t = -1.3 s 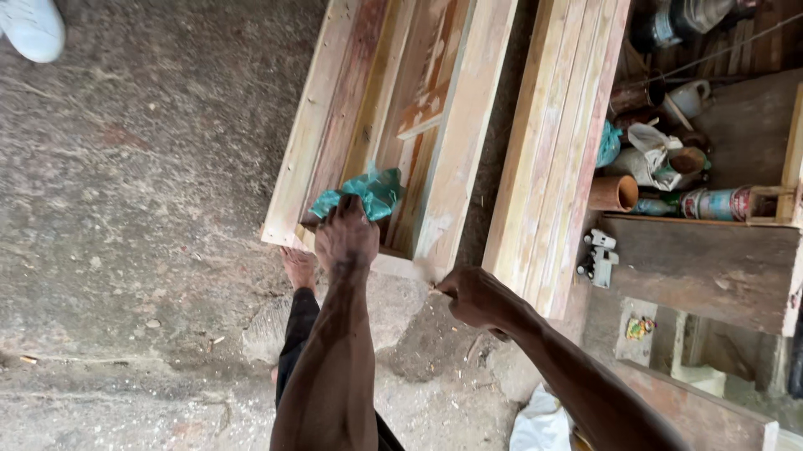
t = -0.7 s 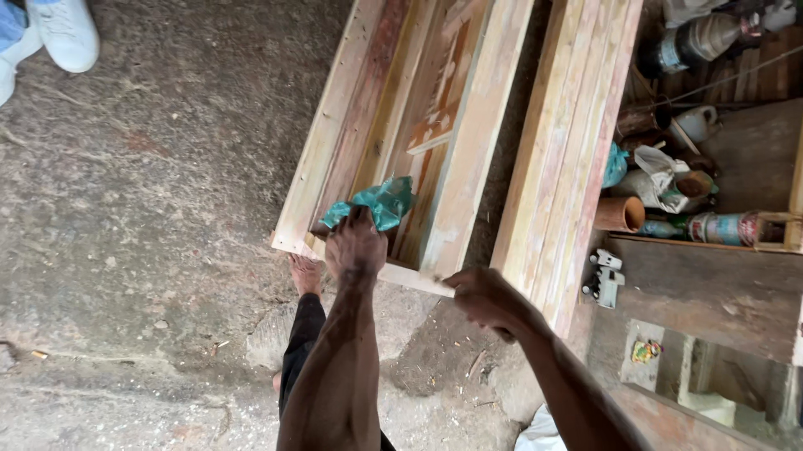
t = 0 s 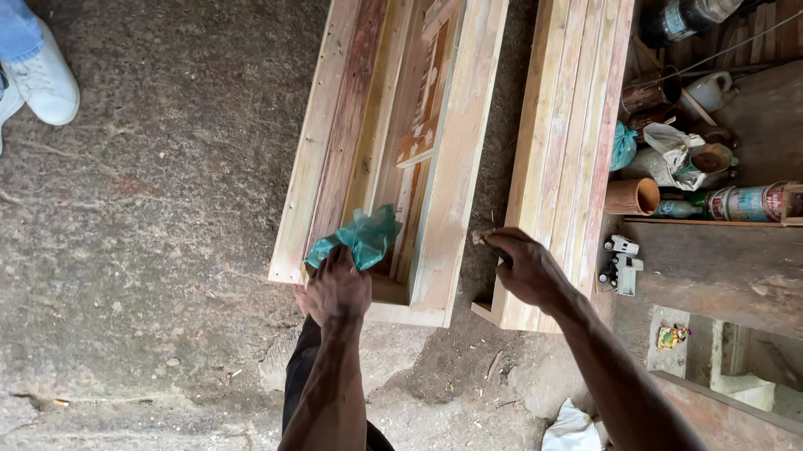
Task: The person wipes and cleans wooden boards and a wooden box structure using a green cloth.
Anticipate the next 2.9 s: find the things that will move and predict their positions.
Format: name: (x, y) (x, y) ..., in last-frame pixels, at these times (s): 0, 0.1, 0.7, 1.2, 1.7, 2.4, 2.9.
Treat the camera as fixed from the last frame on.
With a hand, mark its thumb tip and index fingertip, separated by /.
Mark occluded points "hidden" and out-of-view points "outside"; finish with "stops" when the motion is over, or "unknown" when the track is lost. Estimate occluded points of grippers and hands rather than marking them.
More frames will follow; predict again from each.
crumpled green cloth: (359, 239) (358, 237) (359, 239) (359, 236) (370, 232) (392, 245) (360, 249)
small wooden-handled scraper: (494, 246) (497, 223) (484, 128) (510, 104) (515, 339) (493, 334) (511, 347)
left hand: (352, 270)/(352, 269) (352, 270)/(352, 268) (352, 272)/(351, 259) (351, 274)/(351, 261) (349, 264)/(352, 264) (368, 263)/(367, 274) (333, 260)/(346, 259)
right hand: (503, 262)/(486, 238) (511, 242)/(491, 218) (500, 142)/(473, 125) (517, 115)/(502, 100) (504, 319)/(502, 311) (464, 332)/(455, 328) (472, 330)/(461, 326)

